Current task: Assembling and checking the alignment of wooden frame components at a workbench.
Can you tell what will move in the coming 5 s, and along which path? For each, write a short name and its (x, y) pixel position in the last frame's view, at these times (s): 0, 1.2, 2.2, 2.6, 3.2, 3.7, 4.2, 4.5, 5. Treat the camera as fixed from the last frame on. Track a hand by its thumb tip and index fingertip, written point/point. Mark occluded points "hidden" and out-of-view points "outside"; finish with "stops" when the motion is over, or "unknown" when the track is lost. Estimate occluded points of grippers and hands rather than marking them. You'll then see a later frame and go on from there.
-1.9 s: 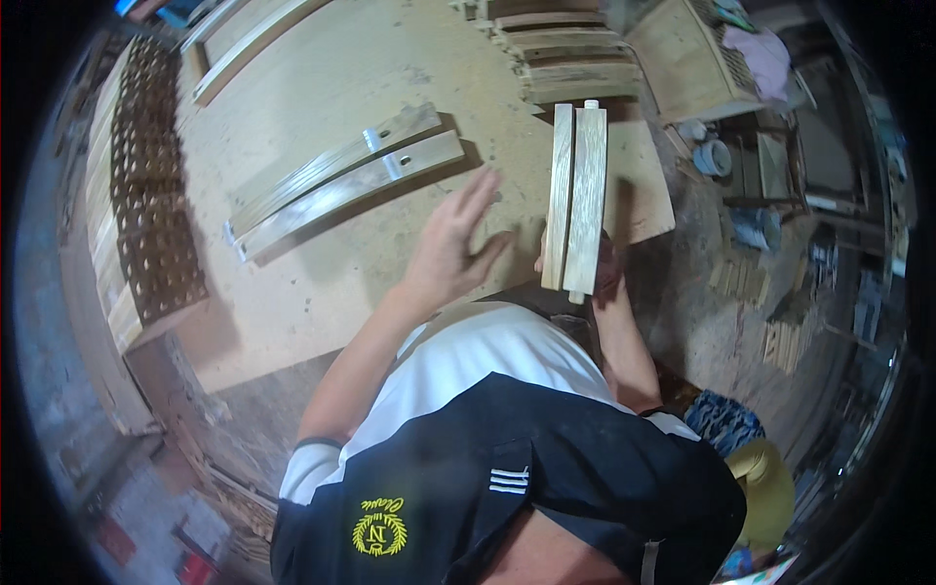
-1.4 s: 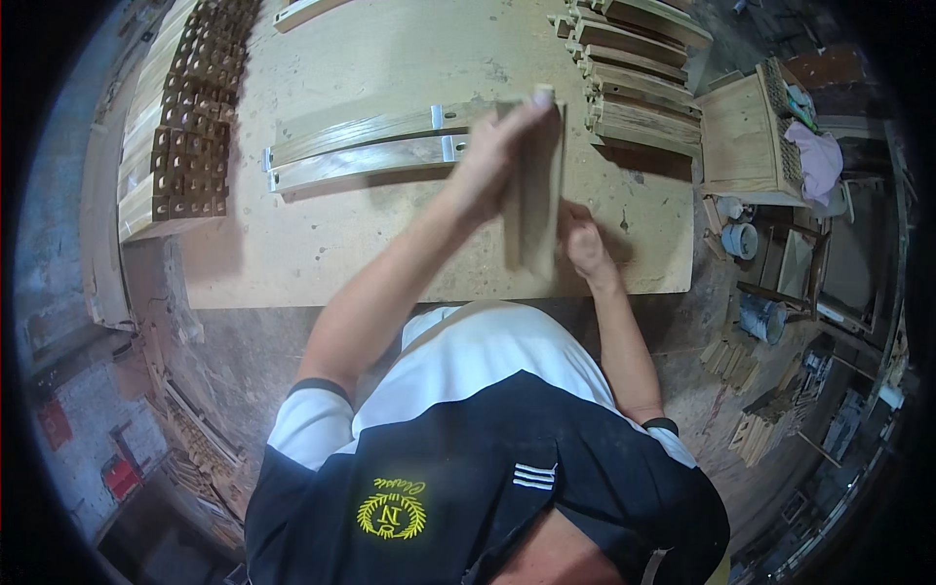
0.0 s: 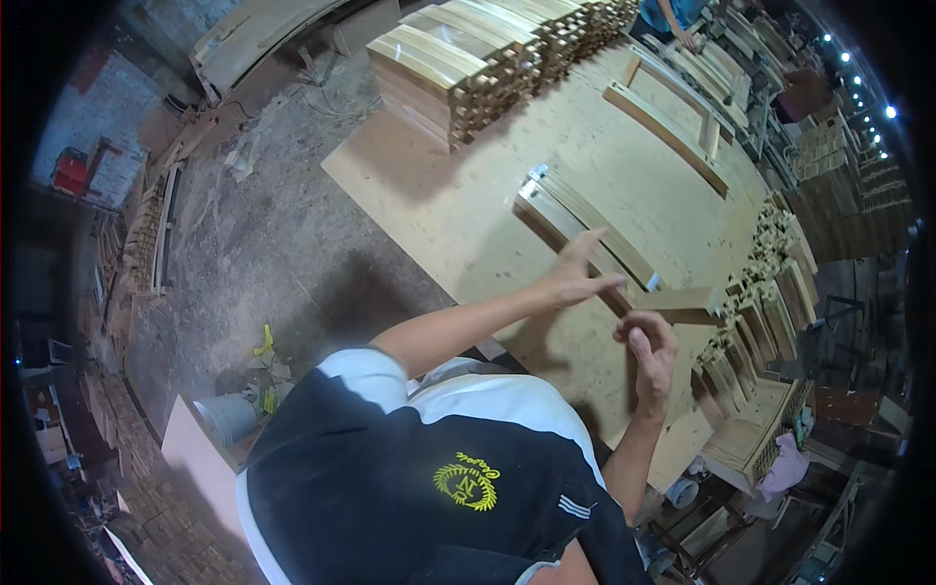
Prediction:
short wooden rail with tenons: hidden (499, 194) (568, 221) (580, 206) (542, 170) (552, 160) (554, 169) stops
long mortised wooden leg: (592, 219) (592, 219) (592, 219) (592, 219) (592, 219) (592, 219) (592, 219) (608, 244) (666, 195)
left hand: (619, 281)/(603, 230) (451, 158)/(499, 173) (488, 185)/(494, 179) (486, 166)/(492, 161) (512, 170)/(525, 150) (592, 193)/(579, 156) (543, 156)/(546, 145) (543, 148)/(526, 177) (550, 88)/(571, 120)
right hand: (630, 329)/(628, 317) (538, 247)/(520, 248) (535, 257)/(560, 233) (590, 248)/(612, 224) (573, 170)/(577, 157) (552, 154)/(565, 146) (635, 223)/(656, 203) (714, 355)/(707, 354) (766, 322)/(750, 311)

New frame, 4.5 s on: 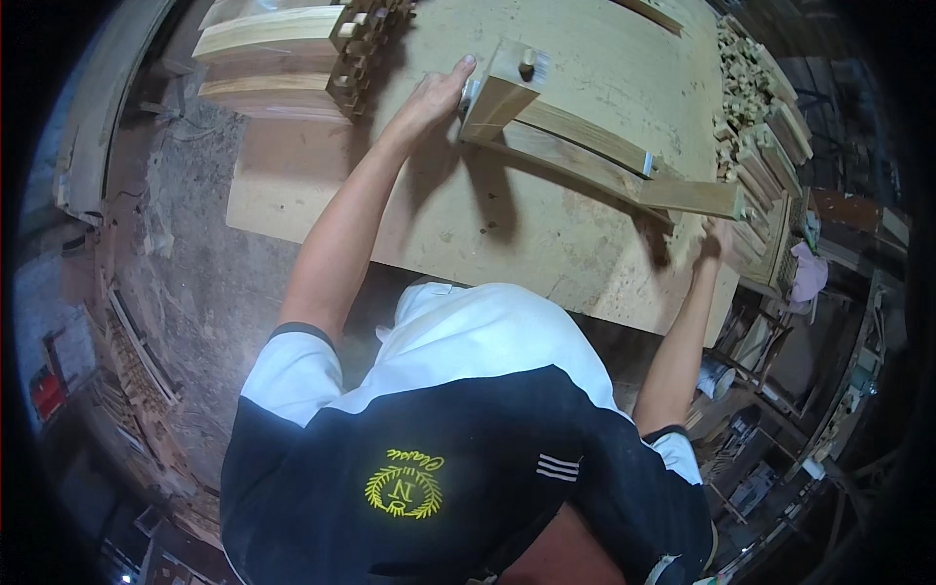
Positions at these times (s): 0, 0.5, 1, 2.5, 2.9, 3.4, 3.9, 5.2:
short grooved wooden rail: (690, 197) (690, 197) (690, 197) (604, 216) (652, 58) outside stops
short wooden rail with tenons: (502, 94) (502, 94) (502, 94) (446, 154) outside outside stops
long mortised wooden leg: (570, 164) (570, 164) (570, 164) (593, 149) outside outside stops
long mortised wooden leg: (582, 135) (641, 73) (667, 117) (541, 268) (591, 63) outside stops
batch of mortised wooden legs: hidden hidden hidden hidden hidden (654, 552) (654, 552) (615, 504)
left hand: (465, 60)/(456, 97) outside/(495, 20) outside (559, 298)/(522, 254) (635, 73)/(630, 38) (650, 313)/(643, 316) (583, 273)/(576, 279) (651, 456)/(638, 460)
right hand: (726, 216)/(717, 214) (776, 184)/(752, 167) (805, 229)/(798, 214) (672, 323)/(685, 302) (666, 320)/(673, 314) (623, 321)/(644, 318) (531, 244)/(548, 254) (520, 487)/(502, 487)

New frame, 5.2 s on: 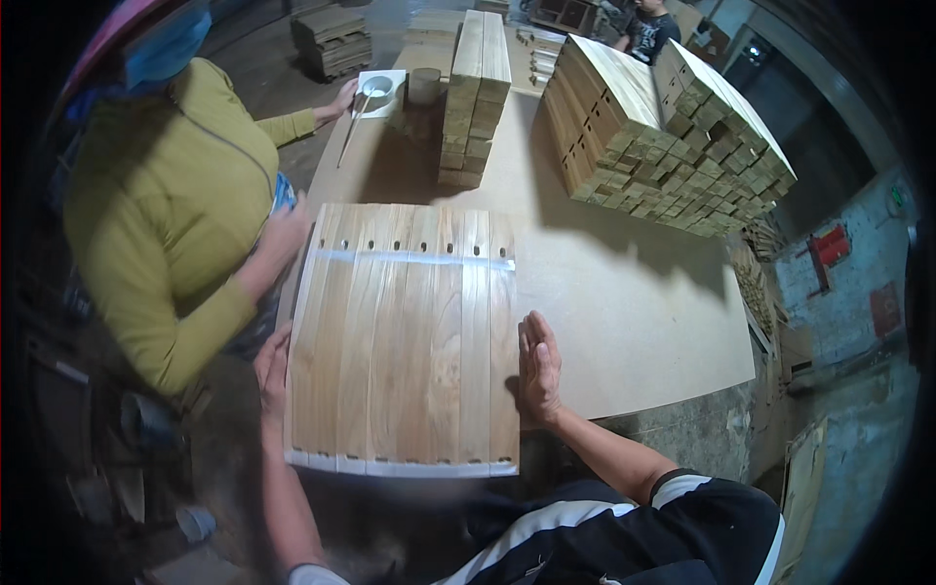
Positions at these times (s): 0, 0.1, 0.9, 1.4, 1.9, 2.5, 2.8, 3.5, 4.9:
batch of mortised wooden legs: (405, 339) (402, 335) (491, 479) outside outside outside stops
left hand: (275, 350)/(288, 328) (275, 352)/(286, 328) (407, 541)/(388, 519) outside outside outside outside outside outside
right hand: (540, 345)/(533, 316) (537, 347)/(526, 317) (549, 358)/(517, 354) (469, 519)/(439, 517) outside/(456, 568) outside outside outside outside

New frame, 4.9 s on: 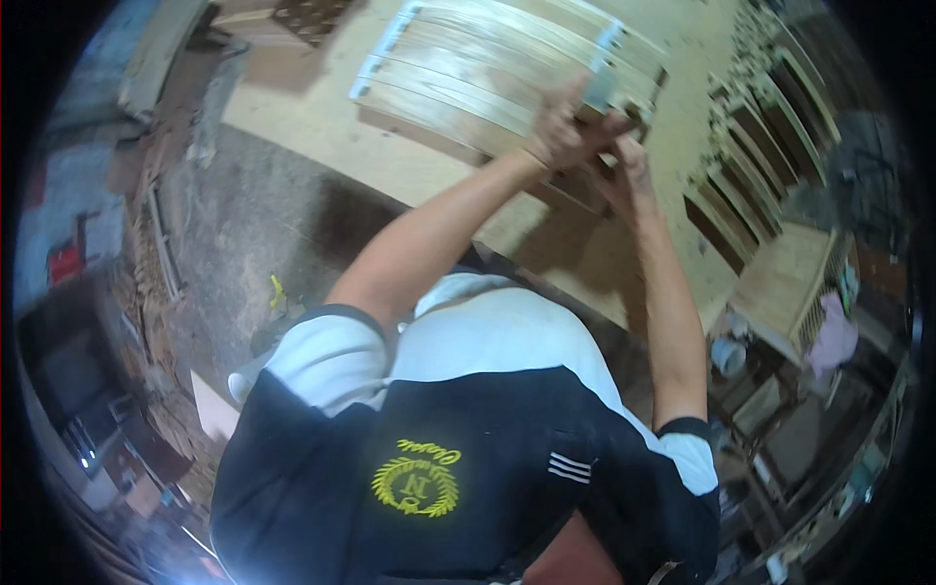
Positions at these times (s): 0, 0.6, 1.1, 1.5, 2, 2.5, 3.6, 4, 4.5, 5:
short grooved wooden rail: (611, 129) (589, 127) stops
short wooden rail with tenons: hidden (246, 22) (239, 66) (319, 50) (403, 8) (346, 7) (352, 35) (352, 44) stops
long mortised wooden leg: hidden hidden hidden hidden hidden hidden hidden (438, 138) (374, 124) outside
left hand: (628, 120)/(612, 95) (292, 4)/(250, 32) (267, 98)/(244, 87) (334, 135)/(312, 106) (305, 78)/(289, 49) outside (351, 20)/outside (344, 85)/(358, 108) (255, 106)/(277, 93) outside
right hand: (586, 152)/(594, 132) (582, 237)/(594, 227) (343, 103)/(355, 87) (316, 81)/(333, 71) (391, 46)/(414, 13) (375, 60)/(386, 11) (372, 84)/(388, 39) (625, 212)/(630, 217) (670, 265)/(658, 251) (769, 186)/(778, 187)

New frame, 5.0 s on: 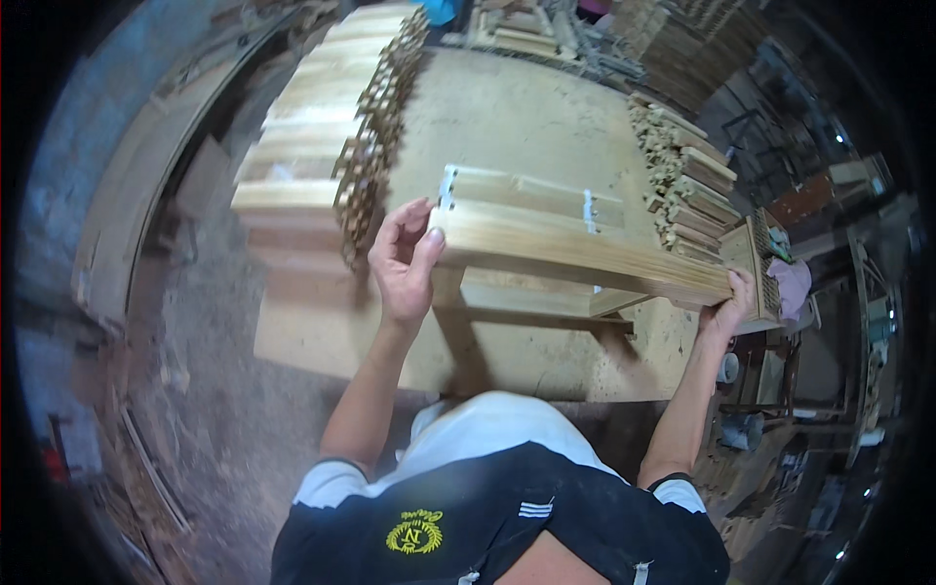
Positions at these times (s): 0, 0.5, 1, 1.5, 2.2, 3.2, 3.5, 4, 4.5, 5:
short grooved wooden rail: (617, 301) (617, 301) (617, 301) (616, 301) (607, 297) hidden hidden (562, 102) stops
long mortised wooden leg: (585, 254) (586, 256) (622, 253) (636, 261) (633, 274) hidden hidden (530, 132) stops
pair of mortised wooden legs: hidden hidden hidden hidden hidden hidden hidden (545, 276) (579, 305) (593, 306)
left hand: (438, 230)/(435, 207) (444, 247)/(439, 215) (460, 231)/(443, 183) (629, 287)/(603, 249) (674, 251)/(629, 206) (580, 168)/(545, 153) (546, 114)/(532, 86) (454, 255)/(439, 253) (425, 272)/(408, 257) (508, 304)/(492, 253)
right hand: (733, 275)/(737, 272) (720, 268)/(713, 266) (717, 260)/(710, 249) (617, 303)/(633, 281) (618, 302)/(632, 278) (651, 253)/(664, 248) (645, 286)/(654, 285) (624, 290)/(628, 295) (658, 319)/(661, 308) (678, 294)/(677, 302)

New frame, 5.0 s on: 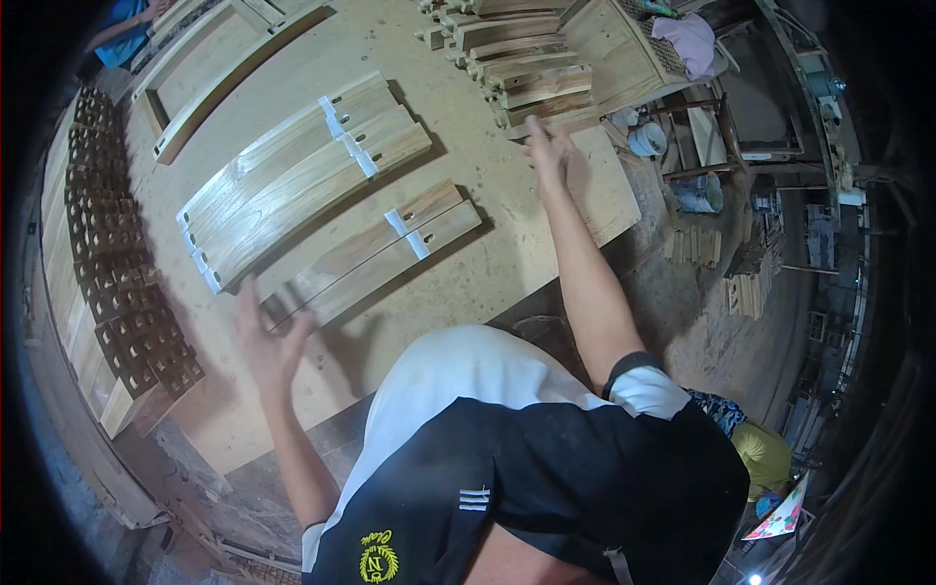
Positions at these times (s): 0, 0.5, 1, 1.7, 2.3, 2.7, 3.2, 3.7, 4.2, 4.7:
short grooved wooden rail: (553, 126) (548, 184) (497, 220) (479, 230) (432, 210) (425, 221) (424, 239) stops
short wooden rail with tenons: hidden hidden hidden hidden hidden hidden (157, 411) (158, 414) (232, 428) (241, 400)
left hand: (307, 314)/(257, 279) (374, 315)/(321, 260) (505, 226)/(480, 194) (462, 190)/(448, 168) (431, 191)/(400, 184) (450, 217)/(395, 189) (174, 366)/(167, 416) (164, 406)/(167, 400) (268, 473)/(251, 417) (226, 421)/(229, 396)
right hand: (521, 124)/(530, 128) (552, 190)/(538, 185) (530, 230)/(511, 247) (471, 235)/(466, 213) (431, 235)/(425, 218) (440, 233)/(428, 212) (495, 281)/(495, 266) (383, 343)/(376, 326) (301, 410)/(287, 398) (273, 377)/(227, 364)

